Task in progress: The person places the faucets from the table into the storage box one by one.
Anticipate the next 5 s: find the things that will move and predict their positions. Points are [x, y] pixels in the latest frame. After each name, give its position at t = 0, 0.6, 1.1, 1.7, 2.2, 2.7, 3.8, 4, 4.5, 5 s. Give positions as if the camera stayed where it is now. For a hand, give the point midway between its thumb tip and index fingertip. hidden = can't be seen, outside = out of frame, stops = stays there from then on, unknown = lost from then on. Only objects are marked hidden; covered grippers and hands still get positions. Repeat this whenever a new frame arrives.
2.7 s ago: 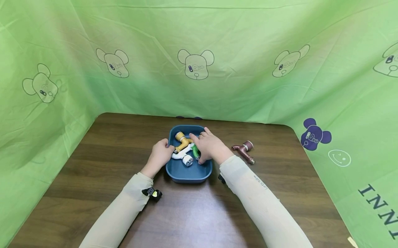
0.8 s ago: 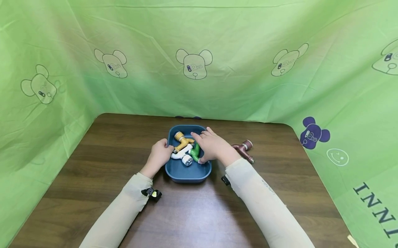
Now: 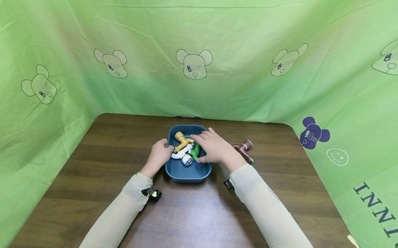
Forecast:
right hand: [204, 148] [206, 146] [210, 143] [215, 143] [220, 144] [227, 145] [240, 145] [243, 145] [247, 144] [249, 143]

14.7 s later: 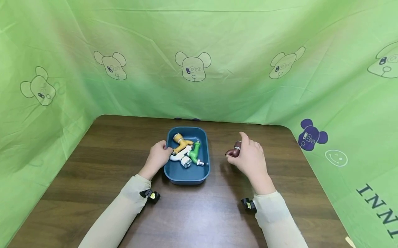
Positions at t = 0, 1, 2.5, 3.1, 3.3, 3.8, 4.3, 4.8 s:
maroon plastic faucet: [236, 152] [230, 152] [216, 154] [210, 154] [207, 154] [203, 154] [197, 155] [191, 157]
right hand: [246, 145] [239, 145] [223, 147] [217, 147] [214, 146] [209, 147] [202, 148] [197, 150]

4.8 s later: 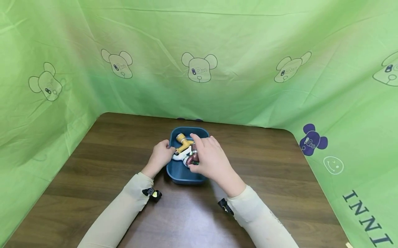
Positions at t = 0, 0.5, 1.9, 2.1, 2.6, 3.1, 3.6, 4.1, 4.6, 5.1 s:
maroon plastic faucet: [195, 157] [192, 158] [185, 163] [185, 163] [183, 164] [182, 166] stops
right hand: [201, 150] [199, 152] [191, 155] [190, 156] [188, 158] [187, 160] stops

